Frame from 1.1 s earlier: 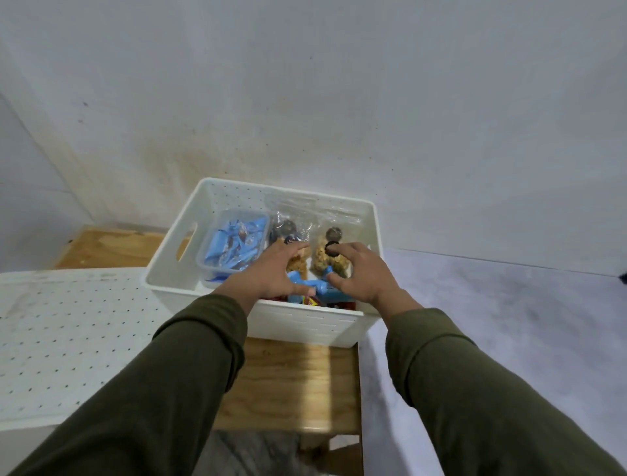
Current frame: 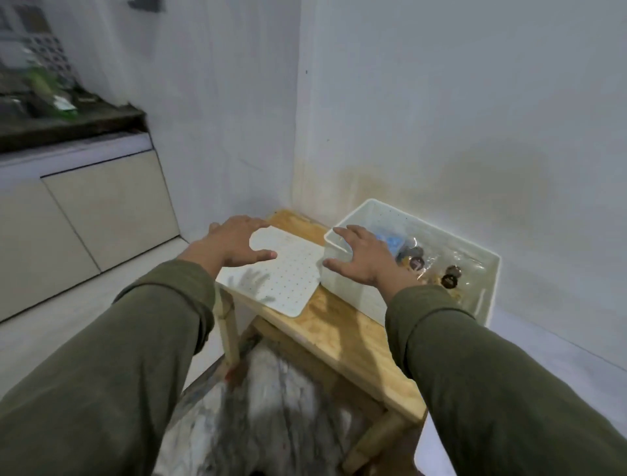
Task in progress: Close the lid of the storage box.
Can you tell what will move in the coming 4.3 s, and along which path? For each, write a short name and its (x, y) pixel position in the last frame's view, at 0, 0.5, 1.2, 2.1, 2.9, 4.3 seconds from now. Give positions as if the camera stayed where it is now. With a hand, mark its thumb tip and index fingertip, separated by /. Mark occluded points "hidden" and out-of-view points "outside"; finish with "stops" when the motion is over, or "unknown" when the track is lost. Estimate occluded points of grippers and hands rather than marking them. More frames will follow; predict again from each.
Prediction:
white perforated plastic lid: (276, 268) (276, 268) (255, 259) (237, 224) (393, 232) (407, 250)
left hand: (277, 251)/(269, 221) (221, 286)/(222, 256) (224, 281)/(238, 262) (201, 249)/(215, 223) (346, 248)/(372, 225) (387, 282)/(389, 249)
right hand: (324, 259)/(335, 226) (262, 298)/(278, 268) (259, 307)/(276, 279) (282, 266)/(262, 241) (450, 296)/(427, 262) (431, 310)/(444, 283)

